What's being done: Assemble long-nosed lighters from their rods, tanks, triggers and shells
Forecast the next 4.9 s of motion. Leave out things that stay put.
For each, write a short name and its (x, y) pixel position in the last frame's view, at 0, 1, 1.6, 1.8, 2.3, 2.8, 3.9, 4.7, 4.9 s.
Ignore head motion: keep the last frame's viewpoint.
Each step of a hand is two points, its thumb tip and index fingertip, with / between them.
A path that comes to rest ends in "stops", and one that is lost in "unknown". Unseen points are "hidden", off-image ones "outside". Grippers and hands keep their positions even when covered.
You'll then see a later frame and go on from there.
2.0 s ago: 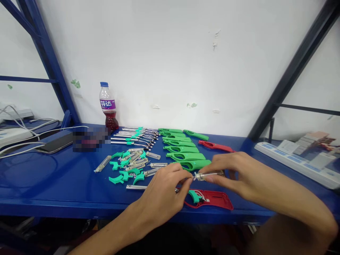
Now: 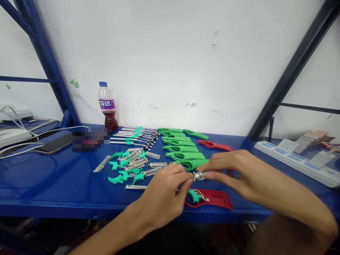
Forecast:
left hand: (191, 178)/(195, 186) (192, 178)/(195, 185) (189, 176)/(193, 184) (189, 177)/(192, 185) (187, 177)/(189, 185) (189, 175)/(191, 180) (188, 177)/(191, 185) stops

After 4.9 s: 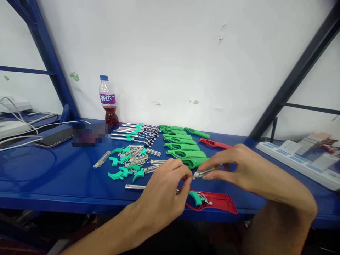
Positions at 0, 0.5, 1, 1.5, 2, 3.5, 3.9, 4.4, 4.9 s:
left hand: (188, 176)/(192, 185) (189, 175)/(192, 181) (190, 173)/(194, 176) (188, 171)/(191, 175) (187, 170)/(191, 175) (189, 172)/(192, 175) (188, 170)/(191, 175) (189, 171)/(192, 176) (189, 171)/(194, 176)
right hand: (203, 176)/(197, 173) (202, 174)/(197, 173) (204, 171)/(200, 170) (203, 171)/(198, 170) (200, 171)/(196, 169) (203, 169)/(197, 168) (202, 168)/(196, 167) (202, 170)/(198, 173) (202, 173)/(198, 174)

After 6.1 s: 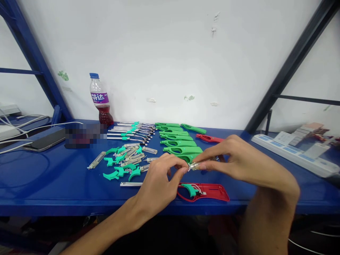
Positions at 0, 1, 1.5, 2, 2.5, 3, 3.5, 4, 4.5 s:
clear lighter fuel tank: (202, 164) (219, 184) (217, 183) (212, 184) stops
red lighter body with green trigger and metal rod: (204, 192) (211, 195) (210, 193) stops
left hand: (185, 166)/(190, 171) (199, 201)/(198, 189) (196, 199)/(196, 192) (198, 198)/(200, 191) (197, 197)/(200, 194) (196, 196)/(202, 192) (196, 196)/(205, 191) (195, 195)/(210, 189) (196, 196)/(204, 193)
right hand: (195, 167)/(192, 167) (214, 182)/(209, 187) (212, 184)/(203, 174) (214, 183)/(205, 185) (214, 182)/(204, 182) (213, 182)/(202, 180) (212, 184)/(202, 180) (212, 185)/(204, 184) (213, 185)/(204, 183)

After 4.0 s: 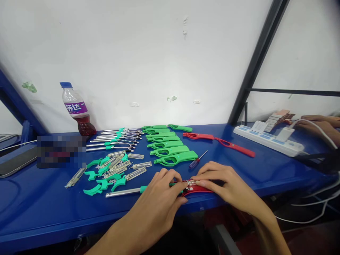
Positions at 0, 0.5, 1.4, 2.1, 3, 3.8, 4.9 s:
left hand: (182, 196)/(195, 187) (183, 196)/(190, 192) (183, 195)/(190, 194) (184, 196)/(193, 184) (185, 198)/(192, 191) (185, 197)/(190, 192) (185, 199)/(188, 196)

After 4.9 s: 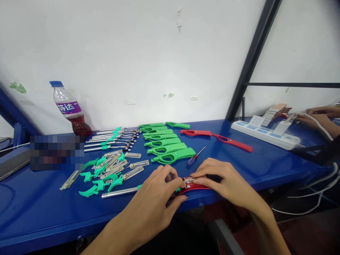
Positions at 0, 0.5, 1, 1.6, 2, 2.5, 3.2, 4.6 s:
red lighter body with green trigger and metal rod: (192, 186) (186, 187) (186, 188) (186, 187) (185, 187) (183, 188) (183, 188) (179, 191)
red lighter cover shell half: (233, 142) (233, 142) (233, 142) (233, 142) (233, 142) (239, 143) (211, 172) (176, 188)
left hand: (183, 197)/(186, 194) (153, 173)/(164, 177) (153, 182)/(166, 185) (158, 184)/(174, 189) (158, 184)/(173, 187) (148, 179)/(157, 175) (145, 174)/(158, 161) (149, 186)/(157, 195)
right hand: (194, 180)/(190, 180) (195, 179)/(190, 177) (194, 184)/(190, 179) (193, 190)/(191, 181) (198, 176)/(193, 173) (244, 144)/(244, 142) (230, 175)/(224, 165) (198, 190)/(189, 181)

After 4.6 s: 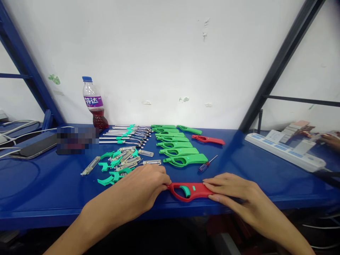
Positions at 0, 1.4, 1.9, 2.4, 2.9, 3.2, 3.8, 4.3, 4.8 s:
red lighter body with green trigger and metal rod: (192, 194) (191, 194) (192, 194) (194, 193) (213, 199) (217, 200) (201, 193) (199, 190) (196, 183)
red lighter cover shell half: (194, 190) (192, 191) (192, 191) (195, 191) (216, 197) (219, 198) (203, 193) (200, 195) (196, 188)
left hand: (162, 184)/(169, 195) (157, 186)/(162, 185) (157, 189)/(154, 192) (167, 184)/(163, 187) (180, 187)/(179, 190) (181, 185)/(186, 187) (173, 178)/(176, 179) (181, 202)/(185, 194) (177, 189)/(179, 189)
right hand: (212, 196)/(201, 186) (209, 197)/(203, 188) (210, 197)/(203, 188) (208, 200)/(201, 187) (208, 207)/(205, 187) (212, 208)/(208, 187) (196, 201)/(191, 180) (200, 198)/(194, 185) (201, 188)/(193, 179)

